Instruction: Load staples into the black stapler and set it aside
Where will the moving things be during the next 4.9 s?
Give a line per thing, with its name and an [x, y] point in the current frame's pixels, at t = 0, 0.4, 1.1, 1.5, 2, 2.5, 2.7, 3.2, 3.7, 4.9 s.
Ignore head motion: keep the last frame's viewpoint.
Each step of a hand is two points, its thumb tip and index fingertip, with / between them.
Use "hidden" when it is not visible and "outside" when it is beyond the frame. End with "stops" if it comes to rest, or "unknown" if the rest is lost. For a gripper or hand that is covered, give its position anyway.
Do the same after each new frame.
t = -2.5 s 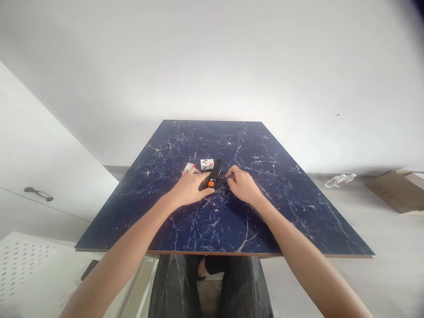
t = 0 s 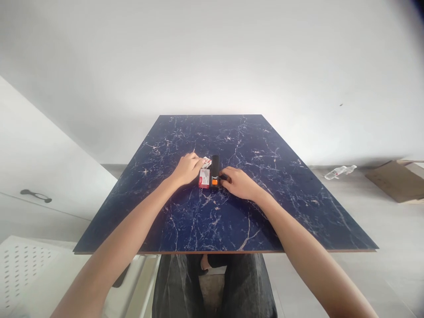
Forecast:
black stapler with orange button: [215, 172] [215, 172] [214, 173] [215, 173] [221, 167] [286, 151] [294, 156] [294, 158] stops
red and white staple box: [204, 178] [204, 178] [204, 179] [206, 180] [213, 176] [275, 156] [283, 163] stops
red and white staple box: [204, 185] [204, 185] [203, 187] [206, 188] [213, 184] [274, 163] [282, 169] stops
small white printed box: [206, 163] [206, 162] [205, 164] [205, 165] [211, 163] [271, 145] [279, 153] stops
left hand: [204, 160]/[205, 165] [206, 163]/[207, 166] [202, 194]/[207, 157] [207, 195]/[210, 162] [214, 191]/[214, 156] [278, 168]/[273, 137] [286, 175]/[282, 145] [254, 156]/[250, 139] [217, 176]/[217, 169] [216, 180]/[218, 172]
right hand: [223, 180]/[219, 178] [222, 180]/[219, 178] [219, 175]/[215, 167] [219, 177]/[216, 167] [221, 181]/[222, 175] [283, 157]/[285, 159] [291, 163]/[294, 165] [262, 148]/[266, 130] [208, 196]/[209, 167] [211, 189]/[213, 166]

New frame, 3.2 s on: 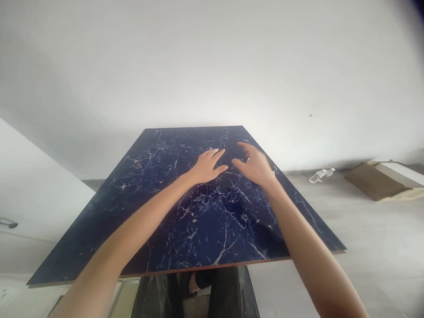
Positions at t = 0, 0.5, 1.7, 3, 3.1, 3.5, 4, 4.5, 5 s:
black stapler with orange button: [266, 166] [266, 168] [266, 168] [264, 164] [263, 163] [213, 165] [136, 169] [140, 172] [143, 169]
red and white staple box: [257, 172] [256, 173] [256, 173] [258, 173] [257, 173] [206, 175] [127, 181] [128, 180] hidden
red and white staple box: [257, 178] [256, 179] [256, 179] [255, 179] [255, 179] [204, 182] [120, 188] hidden hidden
small white printed box: [253, 162] [250, 163] [250, 163] [251, 163] [251, 163] [205, 164] [132, 168] [133, 167] [135, 164]
left hand: [228, 166]/[225, 150] [195, 187]/[196, 181] [195, 192]/[197, 183] [187, 182]/[193, 180] [189, 183]/[194, 181] [172, 176]/[176, 169] [121, 173]/[127, 172] [138, 183]/[140, 175] [130, 174]/[135, 172]
right hand: [234, 159]/[237, 142] [185, 209]/[187, 179] [188, 201]/[193, 178] [262, 169]/[269, 168] [261, 170]/[267, 170] [210, 170]/[216, 167] [129, 173]/[145, 163] [157, 167]/[153, 163] [160, 173]/[153, 165]

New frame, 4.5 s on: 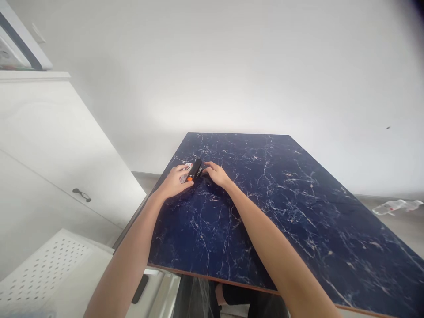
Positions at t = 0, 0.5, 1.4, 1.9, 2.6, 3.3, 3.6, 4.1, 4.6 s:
silver strip of staples: hidden hidden hidden [217, 176] [207, 182] [203, 174] [201, 171] stops
left hand: [192, 181]/[193, 174] [185, 172]/[187, 170] [183, 173]/[185, 167] [185, 174]/[185, 167] [186, 175]/[186, 167] [200, 180]/[195, 164] [178, 183]/[180, 169] [188, 182]/[190, 171] [232, 194]/[233, 186]
right hand: [207, 169]/[202, 164] [209, 174]/[203, 167] [214, 172]/[211, 168] [219, 175]/[213, 173] [210, 182]/[203, 171] [205, 178]/[199, 174] [212, 173]/[207, 168] [215, 172]/[209, 168] [236, 206]/[227, 198]

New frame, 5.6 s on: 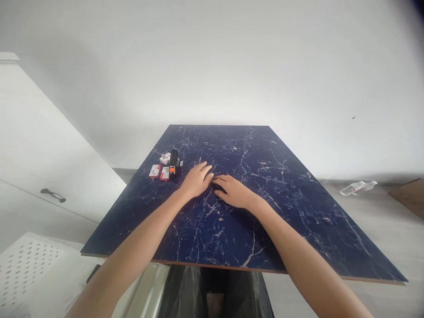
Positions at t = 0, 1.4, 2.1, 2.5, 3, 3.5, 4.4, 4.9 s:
black stapler with orange button: [174, 164] [178, 163] [210, 185] [215, 184] [215, 179] [214, 180] [211, 178] [211, 178]
red and white staple box: [164, 173] [168, 176] hidden hidden [192, 190] stops
small white printed box: [165, 158] [172, 154] [213, 171] stops
silver strip of staples: [181, 163] [181, 163] hidden hidden hidden hidden [247, 175] [231, 175]
left hand: [212, 174]/[211, 167] [180, 170]/[178, 160] [202, 201]/[212, 191] [204, 190]/[210, 182] [202, 181]/[202, 176] [197, 182]/[202, 178] [198, 183]/[200, 172] [198, 183]/[201, 174]
right hand: [215, 191]/[210, 184] [215, 192]/[215, 181] [227, 180]/[221, 171] [229, 189]/[225, 186] [226, 184]/[227, 184] [226, 184]/[228, 184] [247, 174]/[249, 181] [232, 174]/[231, 176]

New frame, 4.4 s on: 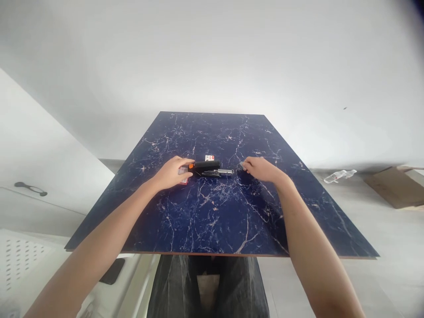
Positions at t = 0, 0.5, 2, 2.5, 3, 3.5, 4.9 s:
black stapler with orange button: [205, 168] [205, 168] [205, 168] [206, 168] [205, 167] [206, 168] [216, 174]
red and white staple box: [183, 169] [183, 169] [183, 169] [183, 169] [183, 169] [183, 169] [174, 166]
silver strip of staples: [242, 164] [225, 164] hidden hidden hidden hidden hidden
left hand: [192, 173]/[194, 162] [192, 173]/[195, 163] [193, 173]/[196, 163] [193, 172]/[196, 163] [193, 172]/[196, 162] [193, 172]/[196, 162] [176, 174]/[179, 158]
right hand: [242, 164]/[244, 170] [227, 163]/[226, 165] [222, 170]/[221, 168] [222, 171]/[221, 170] [221, 173]/[221, 171] [229, 170]/[227, 168] [230, 176]/[225, 177]

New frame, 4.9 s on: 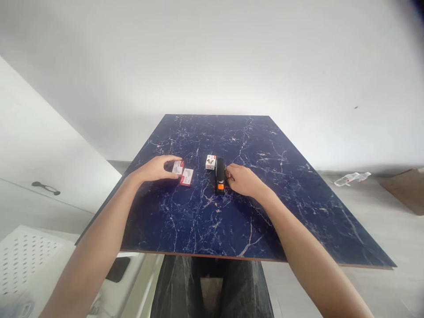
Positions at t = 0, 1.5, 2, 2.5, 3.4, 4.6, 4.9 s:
black stapler with orange button: [220, 176] [222, 175] [222, 176] [223, 176] [281, 156] [299, 159] [299, 159]
red and white staple box: [187, 178] [187, 178] [187, 178] [212, 193] [274, 173] [286, 169] [286, 169]
red and white staple box: [178, 168] [212, 183] [211, 183] [212, 184] [274, 166] [287, 164] [287, 164]
small white printed box: [211, 162] [212, 161] [212, 165] [213, 169] [272, 154] [280, 152] [280, 152]
left hand: [180, 176]/[183, 159] [215, 197]/[216, 160] [210, 171]/[214, 167] [211, 198]/[212, 160] [272, 178]/[272, 146] [219, 190]/[220, 169] [216, 195]/[219, 173]
right hand: [233, 178]/[229, 179] [231, 180]/[225, 179] [230, 181]/[224, 178] [231, 178]/[226, 181] [279, 159]/[283, 155] [213, 195]/[211, 170] [215, 202]/[213, 170]

